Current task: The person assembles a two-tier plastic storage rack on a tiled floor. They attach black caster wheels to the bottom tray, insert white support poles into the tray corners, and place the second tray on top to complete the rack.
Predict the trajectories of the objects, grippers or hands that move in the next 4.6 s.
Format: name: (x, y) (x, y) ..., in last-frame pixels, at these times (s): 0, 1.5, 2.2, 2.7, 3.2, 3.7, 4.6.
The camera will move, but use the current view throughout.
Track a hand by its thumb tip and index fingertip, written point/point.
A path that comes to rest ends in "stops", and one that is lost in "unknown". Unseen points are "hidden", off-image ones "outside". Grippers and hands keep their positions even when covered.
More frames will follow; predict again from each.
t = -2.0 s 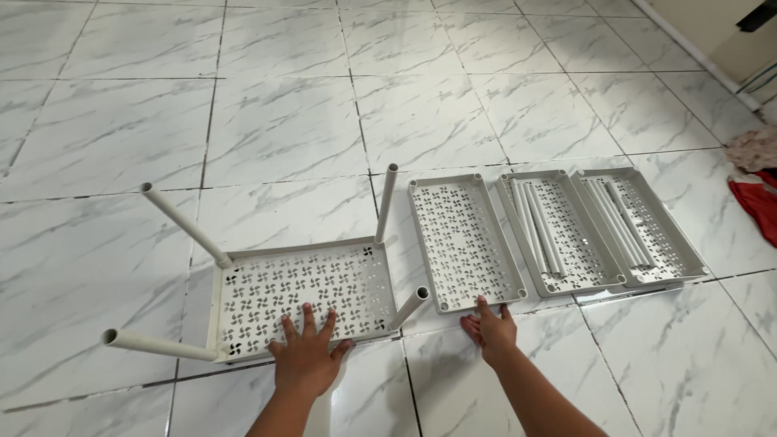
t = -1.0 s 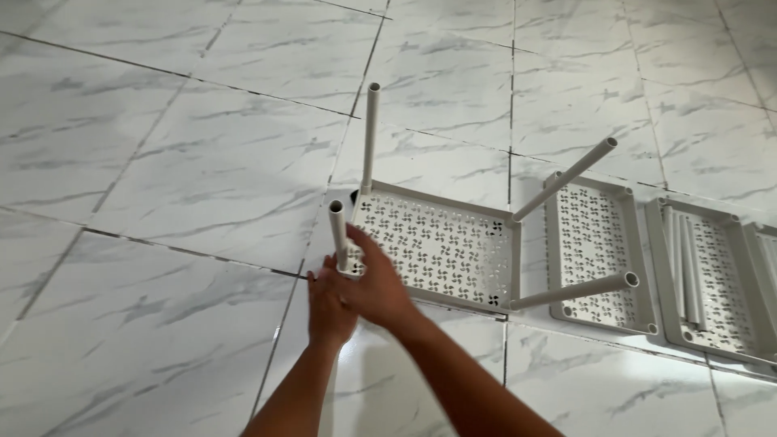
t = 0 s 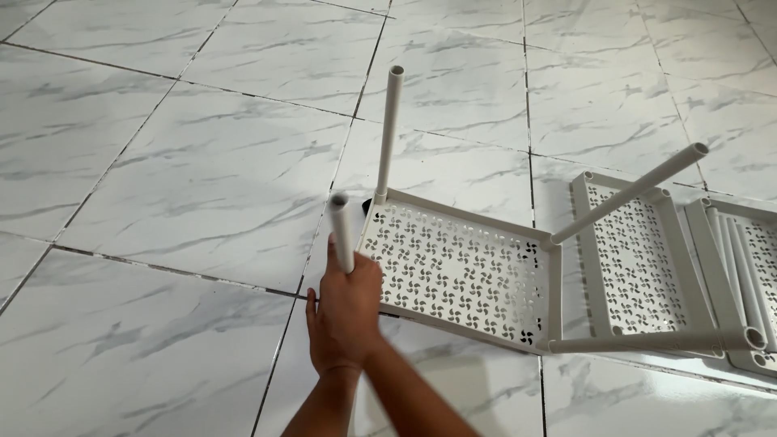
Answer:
white perforated base tray: (459, 269) (450, 263) (453, 265) (453, 265) (455, 264) (448, 239) (454, 258)
white support pole: (344, 240) (592, 242) (596, 253) hidden hidden hidden hidden
left hand: (367, 310)/(351, 282) (371, 282)/(337, 260) (371, 280)/(337, 258) (388, 299)/(348, 263) (401, 304)/(355, 258) (392, 296)/(353, 258) (379, 289)/(351, 257)
right hand: (334, 246)/(333, 288) (586, 266)/(598, 267) (624, 284)/(620, 263) (469, 306)/(476, 291) (368, 143)/(381, 182) (346, 141)/(365, 177) (365, 180)/(383, 177)

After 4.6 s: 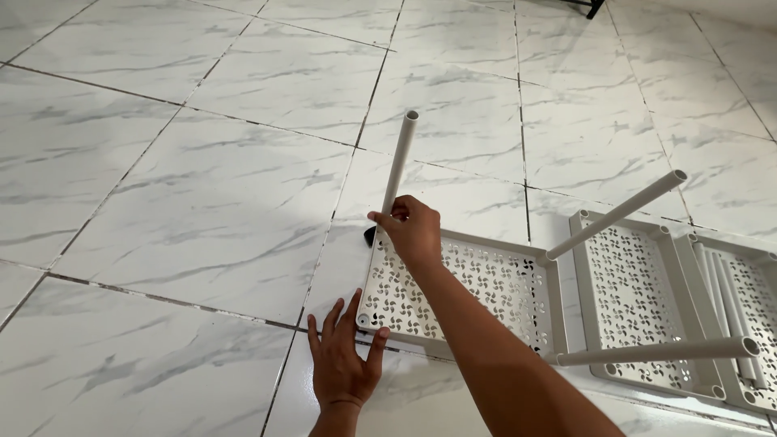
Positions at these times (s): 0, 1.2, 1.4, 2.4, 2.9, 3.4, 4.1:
white perforated base tray: (461, 295) (465, 294) (466, 293) (466, 292) (466, 288) (459, 281) (422, 275)
white support pole: (398, 168) (397, 162) (396, 162) (403, 166) (397, 160) (416, 148) (643, 272)
left hand: (387, 326)/(357, 292) (388, 325)/(358, 292) (388, 326)/(359, 292) (388, 327)/(359, 291) (389, 326)/(360, 291) (387, 327)/(359, 293) (351, 309)/(332, 302)
right hand: (372, 215)/(389, 211) (376, 212)/(383, 209) (373, 215)/(384, 208) (377, 214)/(382, 211) (377, 211)/(387, 212) (393, 229)/(396, 219) (625, 322)/(636, 336)

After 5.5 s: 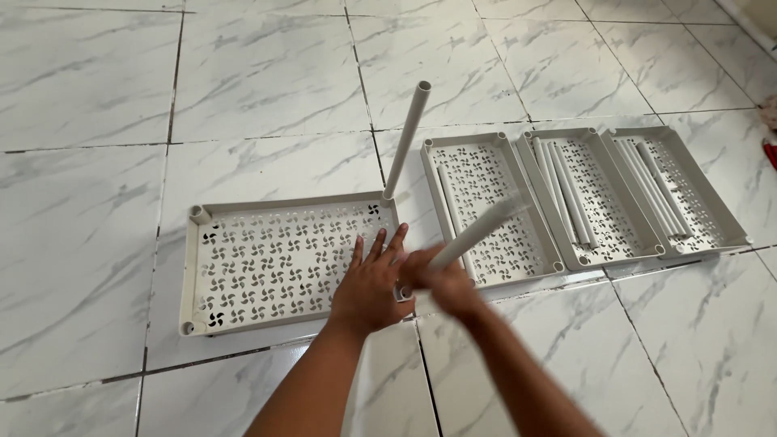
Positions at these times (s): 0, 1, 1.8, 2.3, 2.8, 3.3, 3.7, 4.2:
white perforated base tray: (295, 263) (297, 260) (305, 264) (304, 275) (297, 269) (302, 270) (307, 271) (312, 299)
white support pole: (406, 141) (406, 141) (434, 110) (494, 187) (470, 219) (446, 249) stops
black caster wheel: (178, 255) (178, 255) (178, 255) (178, 255) (178, 255) (178, 255) (178, 255) (180, 391)
left hand: (410, 298)/(408, 252) (428, 236)/(368, 177) (413, 232)/(381, 186) (418, 239)/(373, 184) (227, 342)/(181, 306) (222, 348)/(188, 330) (219, 351)/(195, 336) (237, 363)/(165, 335)
right hand: (401, 260)/(404, 279) (425, 178)/(440, 151) (403, 138)/(401, 161) (493, 199)/(496, 201) (470, 236)/(484, 233) (425, 248)/(429, 236) (327, 332)/(323, 319) (319, 266)/(321, 235)

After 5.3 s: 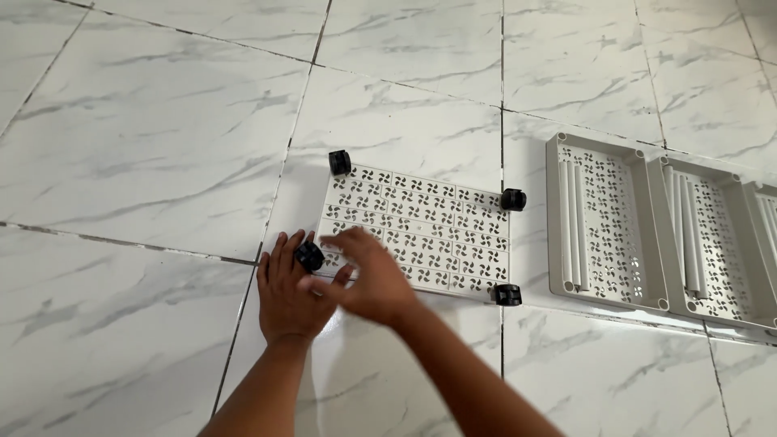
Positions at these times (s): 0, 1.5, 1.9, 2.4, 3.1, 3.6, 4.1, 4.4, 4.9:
black caster wheel: (310, 256) (305, 268) (305, 276) (301, 276) (309, 282) (359, 175) (378, 148) stops
black caster wheel: (340, 163) (340, 163) (340, 163) (340, 163) (340, 163) (340, 163) (340, 163) (340, 163) (322, 164)
left hand: (342, 273)/(308, 239) (329, 283)/(308, 238) (326, 281)/(307, 246) (333, 285)/(305, 234) (340, 282)/(313, 233) (346, 278)/(305, 230) (347, 275)/(305, 229) stops
right hand: (309, 288)/(329, 244) (290, 281)/(313, 263) (287, 287)/(304, 263) (296, 270)/(319, 234) (292, 288)/(309, 251) (347, 175)/(366, 172) (377, 138)/(389, 136) (325, 163)/(352, 152) (317, 171)/(339, 169)

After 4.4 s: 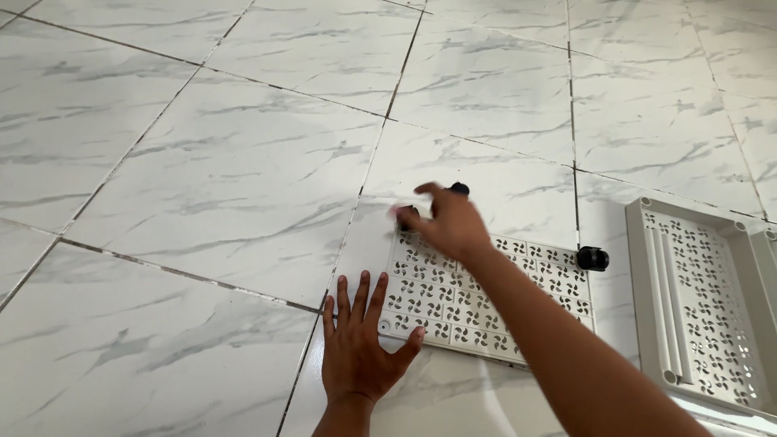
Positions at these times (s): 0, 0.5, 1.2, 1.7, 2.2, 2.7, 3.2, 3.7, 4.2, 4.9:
black caster wheel: (407, 218) (407, 212) (402, 220) (404, 214) (456, 87) (476, 192) (482, 196) stops
black caster wheel: (592, 259) (592, 259) (592, 259) (592, 259) (592, 259) (596, 259) (599, 260) (604, 236) (532, 190) (525, 208)
left hand: (418, 330)/(379, 273) (417, 328)/(378, 269) (403, 242)/(385, 211) (399, 240)/(386, 218) (400, 244)/(387, 224) (403, 235)/(389, 214) (608, 312)/(577, 239) (599, 303)/(569, 234) (605, 313)/(572, 239) (582, 313)/(586, 281)
right hand: (401, 208)/(424, 196) (391, 214)/(412, 213) (388, 224)/(414, 217) (399, 228)/(413, 214) (441, 98)/(448, 105) (480, 191)/(490, 188) (576, 258)/(594, 254) (583, 237)/(602, 231) (517, 193)/(526, 190) (569, 379)/(579, 344)

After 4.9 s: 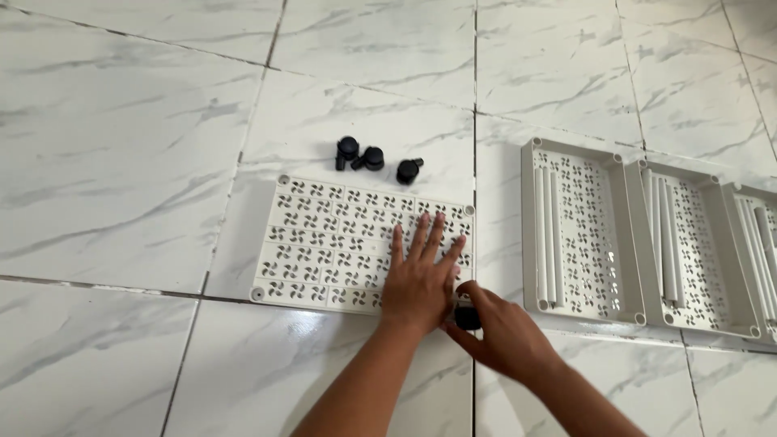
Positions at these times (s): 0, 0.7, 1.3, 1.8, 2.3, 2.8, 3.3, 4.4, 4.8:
white perforated base tray: (367, 249) (367, 249) (367, 249) (367, 249) (364, 243) (408, 240) (379, 249) stops
black caster wheel: (467, 316) (474, 169) (449, 166) (427, 163) (427, 163) (427, 163) (427, 163) (413, 220) (398, 233)
left hand: (459, 266)/(466, 234) (394, 309)/(399, 268) (345, 327)/(345, 279) (347, 329)/(346, 282) (289, 183)/(261, 188) (268, 197)/(262, 225) (271, 284)/(256, 276) (271, 283)/(261, 249) (273, 285)/(262, 250)
right hand: (444, 328)/(457, 294) (458, 176)/(467, 162) (394, 185)/(419, 140) (444, 163)/(470, 147) (465, 208)/(460, 217) (546, 263)/(540, 266) (469, 301)/(479, 278) (402, 227)/(408, 207) (388, 160)/(408, 124)

